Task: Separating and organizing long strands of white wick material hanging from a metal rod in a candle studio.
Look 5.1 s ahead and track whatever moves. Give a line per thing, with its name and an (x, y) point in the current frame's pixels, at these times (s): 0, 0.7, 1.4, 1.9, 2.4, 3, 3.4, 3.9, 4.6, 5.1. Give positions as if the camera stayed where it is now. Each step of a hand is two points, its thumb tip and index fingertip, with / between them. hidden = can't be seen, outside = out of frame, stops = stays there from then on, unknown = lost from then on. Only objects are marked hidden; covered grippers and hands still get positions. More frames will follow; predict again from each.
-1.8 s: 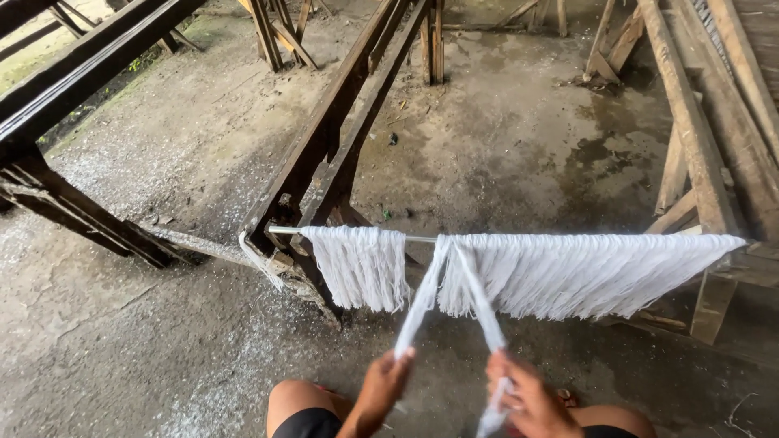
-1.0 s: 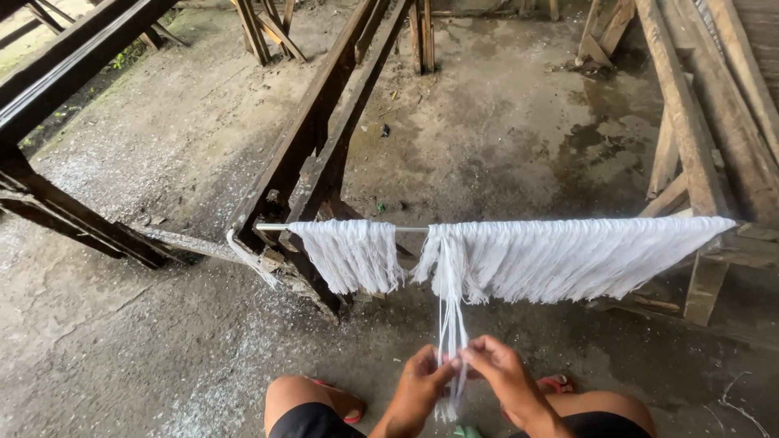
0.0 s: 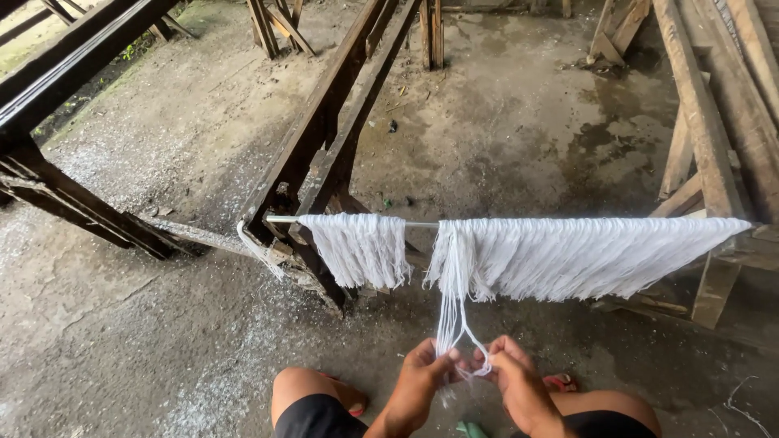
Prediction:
bundle of white wick strands: (453, 307) (455, 307) (459, 309) (460, 311) (456, 306) (451, 294) (454, 287) (451, 297) (459, 295) (460, 302)
left hand: (457, 350)/(455, 353) (459, 353)/(460, 361) (471, 351)/(472, 360) (473, 354)/(472, 364) (463, 354)/(464, 354) (456, 323)/(459, 332) (451, 314)/(452, 320) (444, 370)/(452, 387) (427, 336)/(429, 336) (436, 346)/(433, 353)
right hand: (489, 357)/(489, 360) (481, 367)/(484, 369) (477, 371)/(470, 369) (489, 369)/(484, 371) (488, 335)/(486, 339) (461, 332)/(462, 334) (482, 324)/(478, 333) (486, 326)/(477, 334) (486, 332)/(472, 321) (458, 337)/(455, 339)

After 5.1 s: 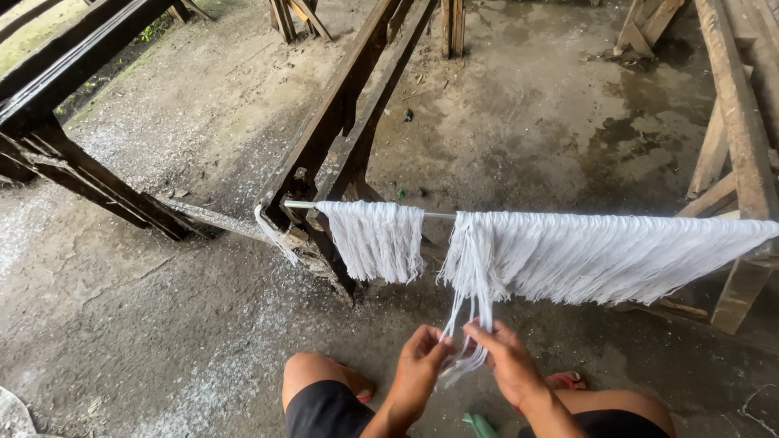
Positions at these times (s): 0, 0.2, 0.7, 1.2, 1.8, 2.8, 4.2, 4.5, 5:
bundle of white wick strands: (476, 296) (476, 285) (476, 293) (499, 289) (499, 289) (459, 287) (451, 283) (459, 292) (447, 287)
left hand: (450, 338)/(447, 345) (445, 342)/(441, 348) (453, 332)/(452, 342) (489, 385)/(484, 391) (466, 254)/(453, 247) (439, 330)/(442, 332) (449, 323)/(450, 325) (467, 331)/(466, 339) (456, 323)/(459, 326)
right hand: (473, 330)/(469, 332) (496, 328)/(491, 328) (470, 332)/(470, 339) (504, 332)/(497, 323) (534, 371)/(530, 366) (490, 338)/(477, 335) (505, 328)/(501, 328) (470, 352)/(473, 347) (485, 323)/(475, 326)

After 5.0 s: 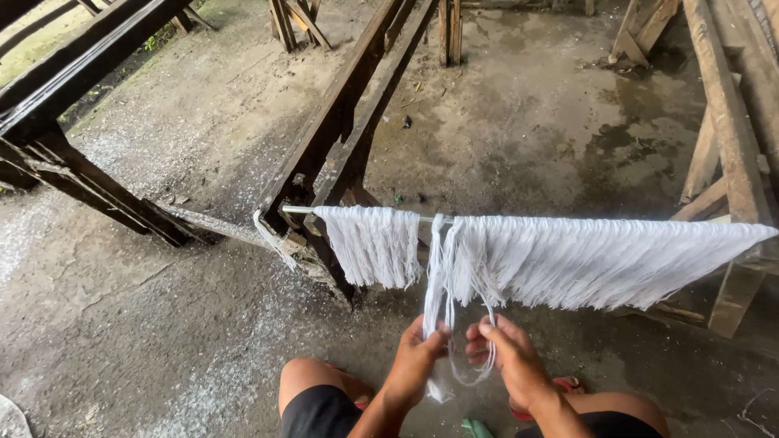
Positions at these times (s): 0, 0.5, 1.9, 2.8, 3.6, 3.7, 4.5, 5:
bundle of white wick strands: (443, 292) (442, 295) (447, 295) (442, 290) (460, 300) (457, 293) (453, 306) (455, 305)
left hand: (451, 327)/(454, 331) (444, 334)/(447, 333) (457, 321)/(461, 336) (442, 335)/(439, 345) (425, 259)/(427, 267) (429, 278)/(436, 298) (452, 343)/(456, 347) (440, 347)/(441, 350)
right hand: (480, 328)/(471, 331) (487, 335)/(483, 336) (486, 330)/(478, 327) (450, 330)/(448, 336) (471, 303)/(470, 298) (464, 310)/(461, 311) (462, 348)/(456, 342) (491, 363)/(490, 359)

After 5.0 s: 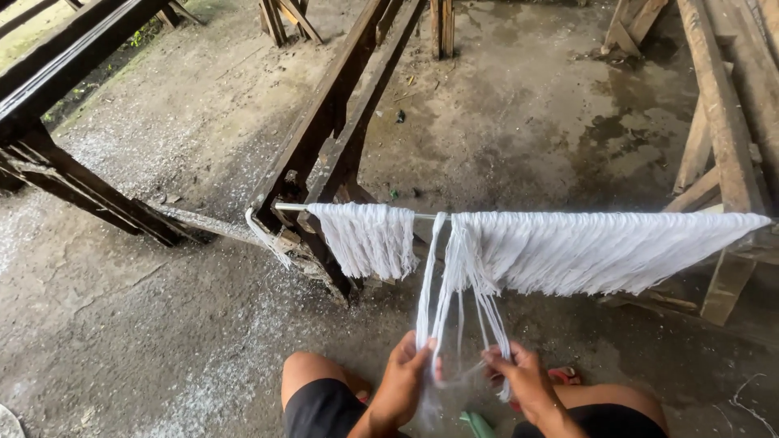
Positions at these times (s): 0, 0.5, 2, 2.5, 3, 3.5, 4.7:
bundle of white wick strands: (450, 298) (445, 300) (440, 293) (432, 291) (433, 297) stops
left hand: (435, 341)/(436, 344) (442, 344)/(441, 343) (437, 334)/(438, 340) (426, 339)/(422, 348) (426, 348)/(431, 349) (437, 354)/(436, 363) (446, 370)/(458, 388)
right hand: (486, 356)/(485, 351) (451, 338)/(451, 341) (447, 333)/(450, 338) (499, 326)/(489, 320) (468, 338)/(470, 344) (462, 341)/(463, 351) (458, 325)/(450, 323)

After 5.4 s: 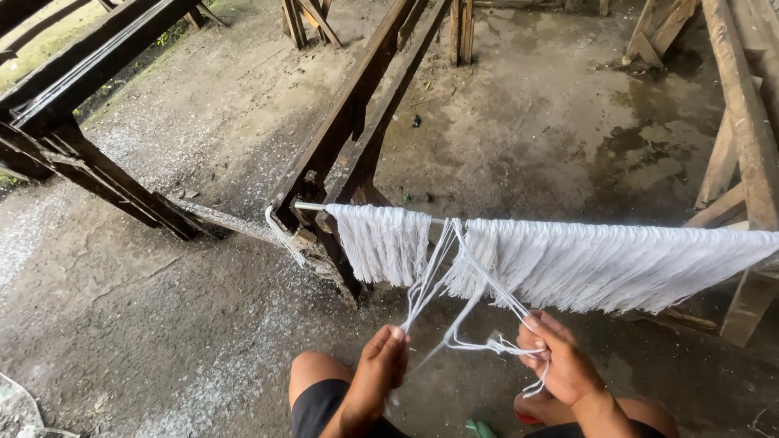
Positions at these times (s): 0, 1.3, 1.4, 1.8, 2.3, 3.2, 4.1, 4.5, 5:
bundle of white wick strands: (453, 280) (457, 300) (458, 299) (455, 309) (457, 309) (463, 307) (452, 309) (461, 306) (486, 301)
left hand: (402, 331)/(404, 344) (444, 349)/(446, 358) (443, 355)/(440, 367) (458, 369)/(454, 377) (454, 369)/(452, 382) (472, 360)/(466, 371) (459, 377)/(458, 386) (429, 345)/(434, 357) (428, 365)/(437, 373)
right hand: (527, 327)/(522, 332) (506, 352)/(504, 359) (526, 345)/(519, 348) (461, 361)/(461, 369) (504, 351)/(505, 357) (472, 370)/(477, 379) (461, 336)/(444, 344) (457, 345)/(457, 356) (494, 352)/(480, 337)

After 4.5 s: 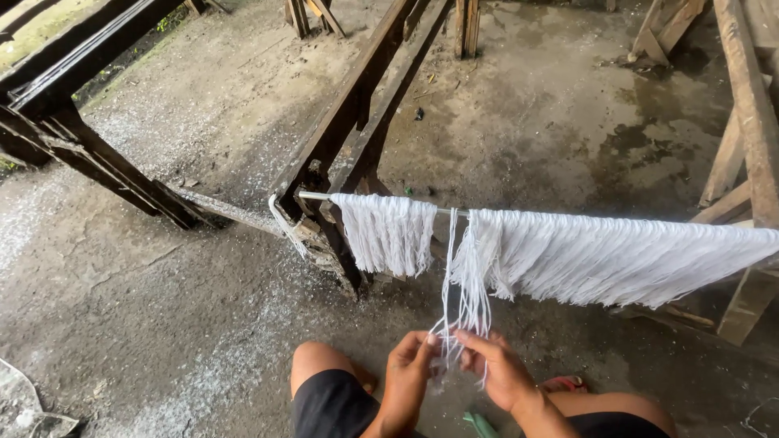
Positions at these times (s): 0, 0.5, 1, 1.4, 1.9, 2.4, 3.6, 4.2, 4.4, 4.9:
bundle of white wick strands: (465, 298) (489, 294) (495, 295) (514, 280) (484, 251) (475, 250) (467, 279) (481, 283) (491, 282) (483, 285)
left hand: (432, 336)/(437, 348) (431, 356)/(439, 364) (450, 404)/(453, 400) (398, 286)/(401, 286) (400, 237)/(405, 215) (413, 214)/(419, 202) (448, 293)/(423, 294) (453, 330)/(456, 345) (448, 314)/(444, 320) (477, 306)/(487, 317)
right hand: (460, 336)/(460, 348) (497, 344)/(482, 329) (498, 343)/(496, 358) (527, 332)/(530, 340) (461, 301)/(460, 291) (480, 232)/(465, 229) (460, 307)/(453, 314) (471, 336)/(459, 360) (491, 336)/(479, 354) (503, 350)/(488, 357)

